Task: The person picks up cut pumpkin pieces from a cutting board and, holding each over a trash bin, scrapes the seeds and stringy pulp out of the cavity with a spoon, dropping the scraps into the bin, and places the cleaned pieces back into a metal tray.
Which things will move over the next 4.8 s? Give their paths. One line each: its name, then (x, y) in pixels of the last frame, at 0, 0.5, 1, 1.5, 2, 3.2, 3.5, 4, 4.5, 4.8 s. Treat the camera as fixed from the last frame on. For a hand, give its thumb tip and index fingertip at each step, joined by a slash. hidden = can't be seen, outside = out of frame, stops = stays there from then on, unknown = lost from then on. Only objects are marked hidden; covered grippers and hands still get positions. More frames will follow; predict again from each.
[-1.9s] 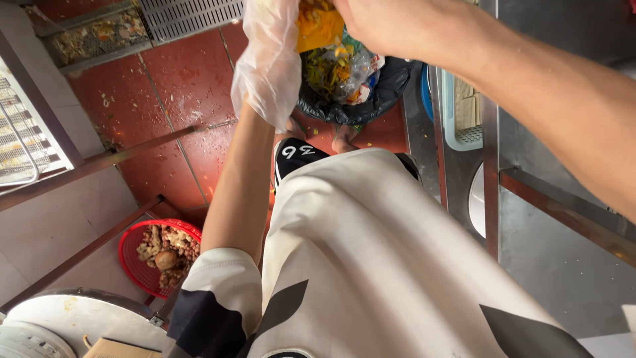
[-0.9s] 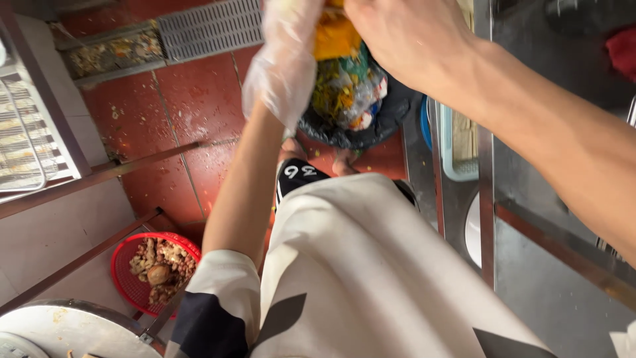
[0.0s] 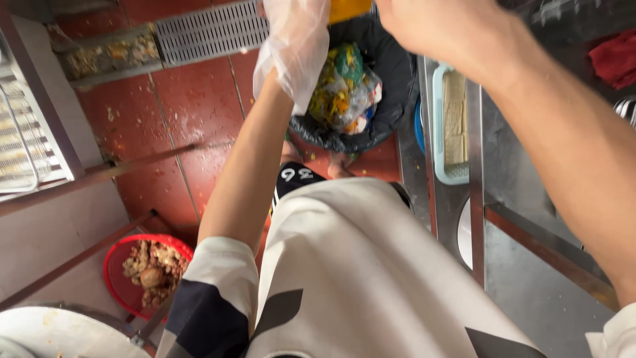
rounded pumpkin piece with deep cavity: (348, 8) (346, 10) outside outside outside (270, 10) (270, 70) (463, 295) (581, 354) outside
metal spoon: (350, 48) (353, 20) outside (341, 19) (341, 31) (348, 106) (375, 148) (403, 355) outside outside
left hand: (318, 11)/outside outside (289, 2)/outside outside outside (243, 6)/outside (240, 77)/(261, 57) (462, 331)/(475, 306) outside outside

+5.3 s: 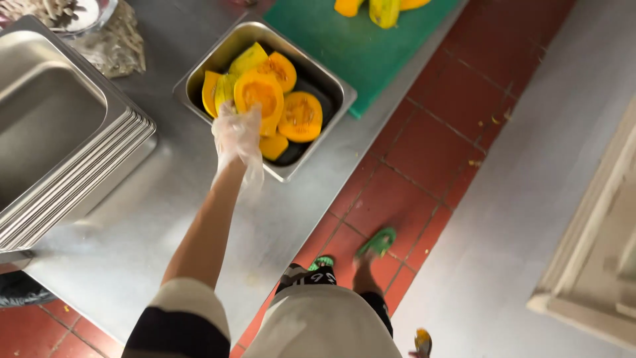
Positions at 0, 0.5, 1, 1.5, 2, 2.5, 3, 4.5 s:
rounded pumpkin piece with deep cavity: (259, 101) (246, 117) (246, 117) (246, 117) (246, 117) hidden hidden hidden
metal spoon: (423, 347) (455, 195) (448, 149) (432, 61) (315, 163) outside outside outside
flatter pumpkin piece with squared end: (349, 6) (349, 6) (365, 7) (343, 31) (279, 199) outside outside outside
left hand: (255, 103)/(233, 96) (329, 7)/outside (369, 9)/outside (365, 3)/outside (239, 209)/(243, 190) outside outside outside
right hand: (419, 325)/(409, 333) (454, 198)/(445, 206) (446, 144)/(437, 153) (428, 55)/(418, 67) (309, 158)/(301, 175) outside outside outside

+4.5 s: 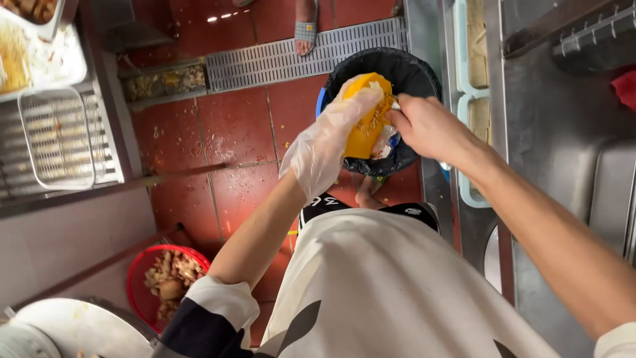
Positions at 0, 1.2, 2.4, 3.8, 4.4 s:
metal spoon: (396, 106) (400, 47) (405, 46) (382, 69) (399, 84)
flatter pumpkin piece with squared end: (367, 115) (391, 57) (382, 71) (363, 101) (364, 106)
left hand: (372, 93)/(384, 90) (367, 22)/(394, 34) (360, 28)/(379, 33) (357, 58)/(383, 65) (370, 66)/(387, 77)
right hand: (391, 112)/(400, 115) (407, 50)/(416, 54) (412, 53)/(418, 55) (400, 85)/(388, 76) (395, 93)/(413, 110)

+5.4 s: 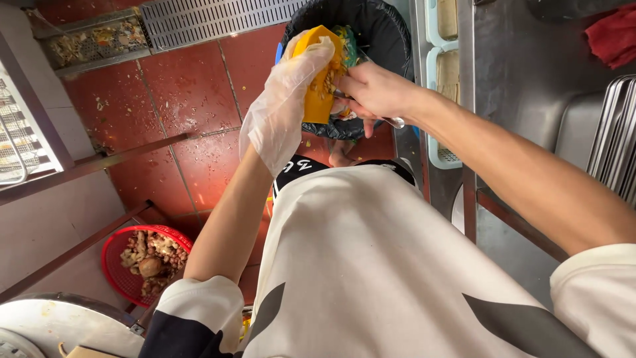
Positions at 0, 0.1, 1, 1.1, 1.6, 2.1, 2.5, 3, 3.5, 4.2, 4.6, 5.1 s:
metal spoon: (350, 100) (350, 103) (342, 108) (342, 111) (343, 118) (344, 80) (336, 80) (337, 70) (322, 47) (335, 54) (330, 60) (329, 70)
flatter pumpkin piece with squared end: (319, 77) (318, 74) (311, 92) (312, 92) (306, 78) (315, 90) (311, 95) (312, 88) (311, 70) (307, 60) (309, 64) (306, 66)
left hand: (321, 50)/(325, 35) (320, 52)/(325, 37) (309, 69)/(303, 46) (313, 67)/(305, 45) (309, 59)/(296, 31) (297, 59)/(318, 43) (291, 63)/(311, 55) (285, 50)/(308, 47) (288, 25)/(309, 16) (284, 16)/(302, 14) (287, 23)/(304, 21) (288, 31)/(305, 23)
right hand: (335, 77)/(347, 105) (336, 84)/(342, 111) (334, 90)/(343, 91) (334, 92)/(343, 98) (329, 94)/(332, 121) (340, 77)/(345, 83) (340, 92)/(347, 94) (340, 79)/(350, 77) (343, 51)/(337, 46) (328, 61)/(348, 58) (322, 69)/(343, 59) (321, 75)/(343, 70)

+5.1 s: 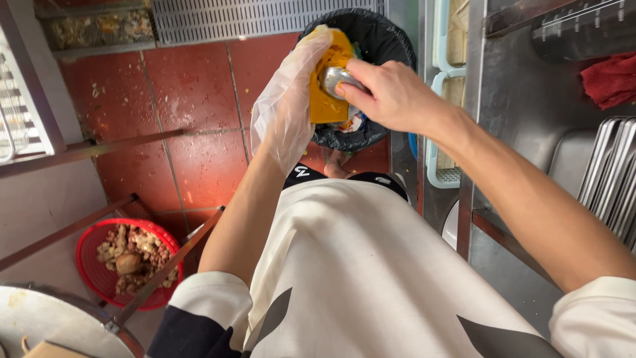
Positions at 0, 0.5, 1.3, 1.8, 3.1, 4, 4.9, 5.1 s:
metal spoon: (349, 84) (328, 84) (357, 78) (326, 90) (344, 103) (354, 87) (339, 73) (341, 67)
flatter pumpkin piece with squared end: (329, 78) (327, 82) (326, 80) (308, 82) (320, 106) (310, 96) (323, 84) (325, 85)
left hand: (317, 43)/(332, 38) (319, 47)/(333, 45) (277, 54)/(322, 39) (283, 58)/(310, 40) (301, 74)/(320, 69) (293, 71)/(306, 63) (306, 59)/(319, 38) (313, 58)/(324, 41)
right hand: (342, 87)/(362, 85) (333, 98)/(337, 80) (352, 78)/(366, 82) (327, 99)/(349, 91) (338, 107)/(352, 109) (348, 88)/(361, 95) (336, 77)/(350, 82) (332, 80)/(347, 83)

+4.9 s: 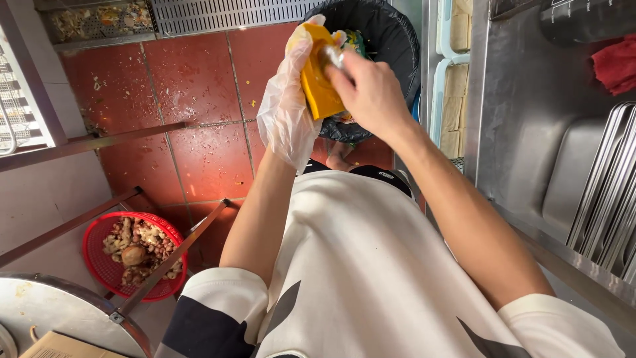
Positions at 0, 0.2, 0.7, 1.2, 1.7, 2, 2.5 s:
metal spoon: (337, 61) (339, 55) (343, 56) (335, 74) (352, 84) (336, 80) (344, 99)
flatter pumpkin piece with squared end: (320, 73) (322, 73) (323, 77) (307, 93) (307, 98) (308, 96) (299, 92)
left hand: (301, 46)/(315, 24) (308, 45)/(320, 28) (297, 46)/(317, 28) (279, 63)/(299, 46) (275, 74)/(290, 56) (284, 68)/(300, 51) (266, 67)/(285, 50)
right hand: (334, 65)/(348, 70) (329, 68)/(345, 71) (337, 61)/(350, 65) (333, 76)/(342, 79) (339, 80)/(345, 77) (328, 80)/(338, 81) (329, 95)/(334, 106)

